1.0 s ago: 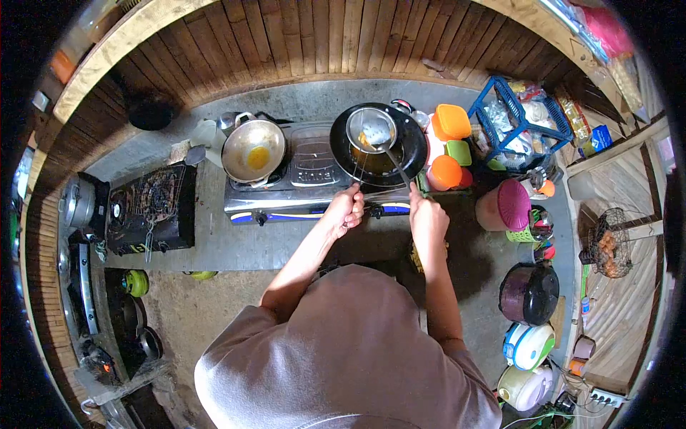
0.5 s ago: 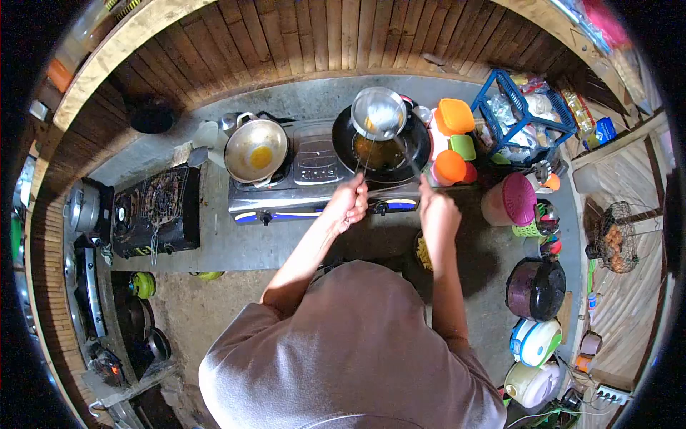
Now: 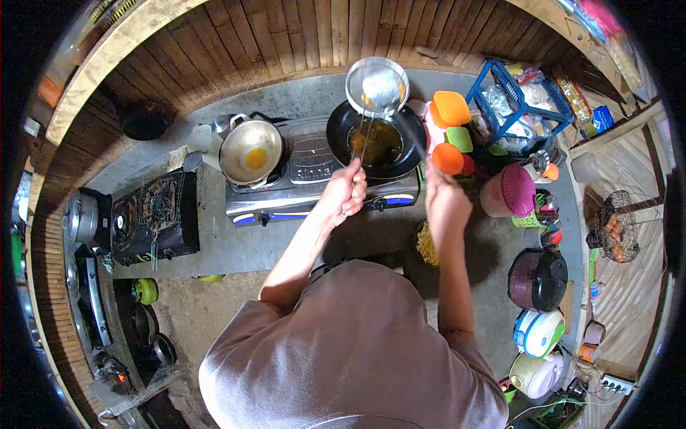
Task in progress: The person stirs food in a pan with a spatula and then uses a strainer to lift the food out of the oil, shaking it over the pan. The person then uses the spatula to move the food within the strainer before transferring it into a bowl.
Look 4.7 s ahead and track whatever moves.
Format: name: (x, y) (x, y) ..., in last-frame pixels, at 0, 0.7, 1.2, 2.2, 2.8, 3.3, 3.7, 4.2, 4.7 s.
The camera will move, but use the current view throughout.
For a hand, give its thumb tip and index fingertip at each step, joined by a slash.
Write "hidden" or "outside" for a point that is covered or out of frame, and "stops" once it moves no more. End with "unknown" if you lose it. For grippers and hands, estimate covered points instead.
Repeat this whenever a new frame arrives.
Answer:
round metal mesh strainer: (377, 89) (365, 118) (378, 78) (377, 56) (356, 109) (355, 112) (350, 114) (344, 111) (345, 108)
long-handled metal spatula: (404, 120) (390, 146) (407, 109) (417, 104) (424, 117) (424, 141) (424, 137) (418, 145) (419, 144)
left hand: (355, 156)/(356, 177) (349, 167)/(349, 181) (352, 148)/(351, 168) (347, 135)/(346, 158) (336, 163)/(334, 178) (337, 164)/(333, 179) (334, 166)/(333, 180) stops
right hand: (430, 173)/(431, 160) (412, 174)/(413, 167) (434, 165)/(435, 152) (449, 152)/(447, 132) (454, 170)/(458, 156) (452, 157)/(454, 154) (455, 146)/(462, 146) (458, 144)/(462, 139) (457, 138)/(456, 132)

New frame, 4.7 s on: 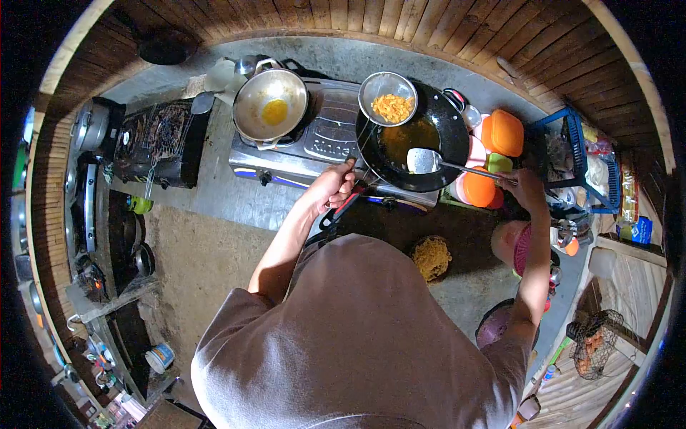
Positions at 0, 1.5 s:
round metal mesh strainer: (388, 100) (402, 127)
left hand: (350, 156)/(346, 176) (358, 174)/(349, 190)
right hand: (500, 182)/(501, 174) (486, 205)/(487, 190)

